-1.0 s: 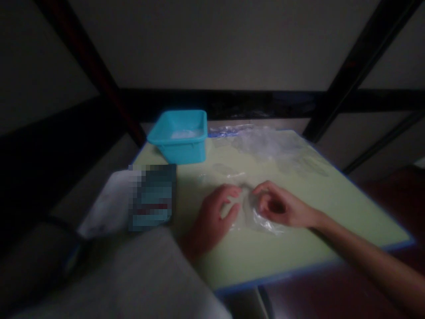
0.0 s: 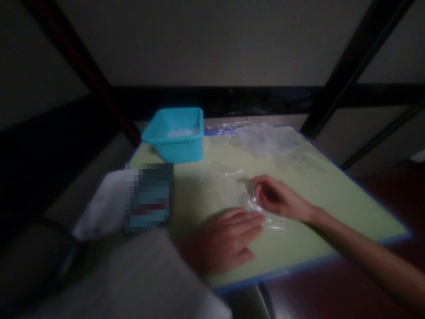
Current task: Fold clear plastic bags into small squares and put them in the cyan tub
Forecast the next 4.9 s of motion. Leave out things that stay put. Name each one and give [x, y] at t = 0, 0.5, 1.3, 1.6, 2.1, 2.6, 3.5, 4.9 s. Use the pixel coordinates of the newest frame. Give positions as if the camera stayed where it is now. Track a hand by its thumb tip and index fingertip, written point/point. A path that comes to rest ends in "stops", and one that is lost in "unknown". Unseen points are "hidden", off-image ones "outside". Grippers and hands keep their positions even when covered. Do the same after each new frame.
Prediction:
left hand: [256, 259]/[265, 232] [246, 238]/[254, 212] [247, 264]/[260, 221] [249, 256]/[257, 214] [241, 226]/[246, 197] [241, 227]/[246, 203] [234, 221]/[240, 204] [238, 218]/[243, 186]
right hand: [258, 204]/[250, 186] [265, 212]/[264, 210] [273, 228]/[277, 230] [273, 226]/[280, 229] [262, 201]/[254, 198] [261, 200]/[249, 196] [259, 208]/[246, 201] [259, 205]/[250, 200]

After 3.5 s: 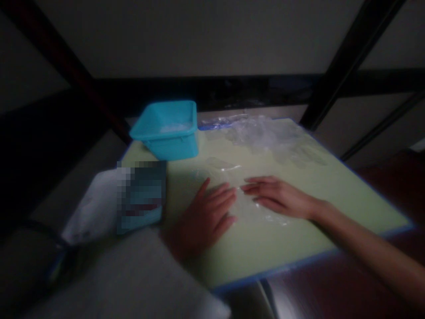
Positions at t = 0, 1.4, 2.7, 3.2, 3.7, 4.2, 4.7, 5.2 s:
left hand: [232, 218]/[238, 201] [236, 214]/[240, 182] [231, 214]/[241, 184] [231, 213]/[240, 185] [231, 214]/[242, 186] [231, 214]/[243, 188] [231, 214]/[242, 189] [233, 218]/[244, 200]
right hand: [258, 204]/[244, 197] [258, 201]/[248, 196] [262, 205]/[258, 210] [257, 204]/[253, 211] [264, 218]/[262, 221] [270, 223]/[277, 233] [274, 218]/[296, 235] [271, 210]/[287, 229]

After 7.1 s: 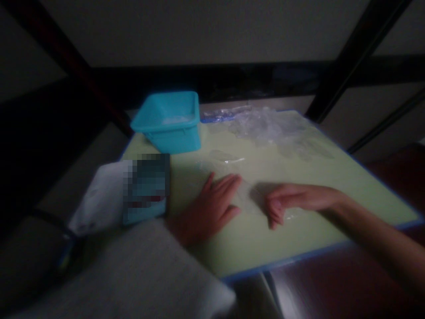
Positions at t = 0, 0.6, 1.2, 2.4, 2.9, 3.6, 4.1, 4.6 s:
clear plastic glove-shaped bag: [250, 187] [250, 187] [249, 190] [246, 192] [243, 192] [246, 194] stops
left hand: [237, 208]/[242, 183] [230, 195]/[234, 179] [228, 191]/[233, 177] [212, 179]/[215, 159] [198, 185]/[205, 155] [211, 176]/[210, 157] [214, 172]/[216, 153] [216, 173]/[216, 154]
right hand: [272, 205]/[283, 222] [272, 203]/[282, 221] [261, 215]/[270, 230] [245, 221]/[252, 236] [237, 226]/[243, 242] [215, 235]/[222, 252] [213, 234]/[220, 249] [206, 229]/[213, 238]

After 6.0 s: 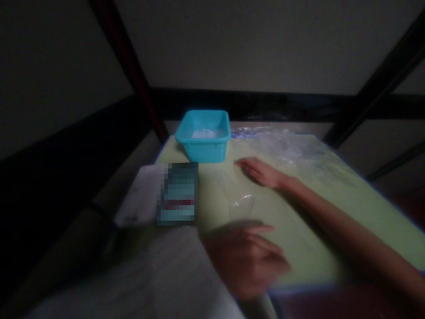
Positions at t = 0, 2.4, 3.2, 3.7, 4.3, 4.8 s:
left hand: [273, 278]/[287, 279] [273, 275]/[281, 280] [251, 212]/[258, 193] [250, 203]/[252, 182] [251, 204]/[253, 185] [252, 206]/[255, 187]
right hand: [245, 169]/[237, 165] [281, 175]/[273, 172] [283, 175]/[275, 168] [283, 172]/[279, 160] [275, 176]/[271, 160] [278, 175]/[279, 160]

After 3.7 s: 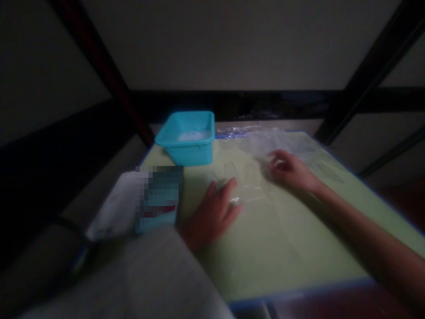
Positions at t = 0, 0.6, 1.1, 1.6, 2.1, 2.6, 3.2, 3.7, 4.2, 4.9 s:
left hand: [237, 206]/[239, 184] [238, 208]/[240, 187] [239, 210]/[242, 190] [239, 209]/[242, 190] [239, 209]/[242, 190] [239, 211]/[243, 192] [239, 211]/[243, 194] [240, 208]/[243, 195] [233, 195]/[232, 185] [234, 198]/[231, 188]
right hand: [272, 172]/[268, 160] [261, 177]/[258, 160] [267, 175]/[268, 160] [259, 176]/[257, 166] [258, 175]/[251, 171] [257, 178]/[251, 173] [258, 183]/[252, 179] [262, 189]/[256, 185] [261, 188]/[256, 186] [265, 199]/[265, 200]

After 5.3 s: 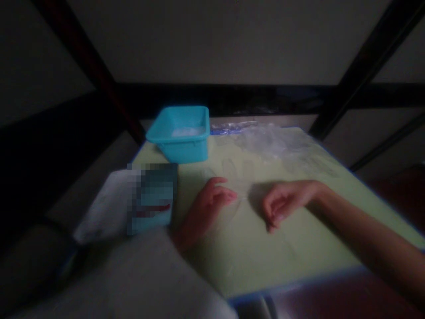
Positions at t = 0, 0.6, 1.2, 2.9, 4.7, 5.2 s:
clear plastic glove-shaped bag: [247, 209] [247, 212] [247, 211] [242, 189] [241, 190] [236, 191]
left hand: [231, 195]/[227, 184] [231, 193]/[227, 182] [228, 187]/[240, 193] [217, 184]/[248, 194] unknown
right hand: [280, 227]/[275, 224] [314, 268]/[304, 268] [298, 267]/[296, 276] [272, 167]/[273, 172] [262, 187]/[264, 186] [259, 196]/[257, 177]

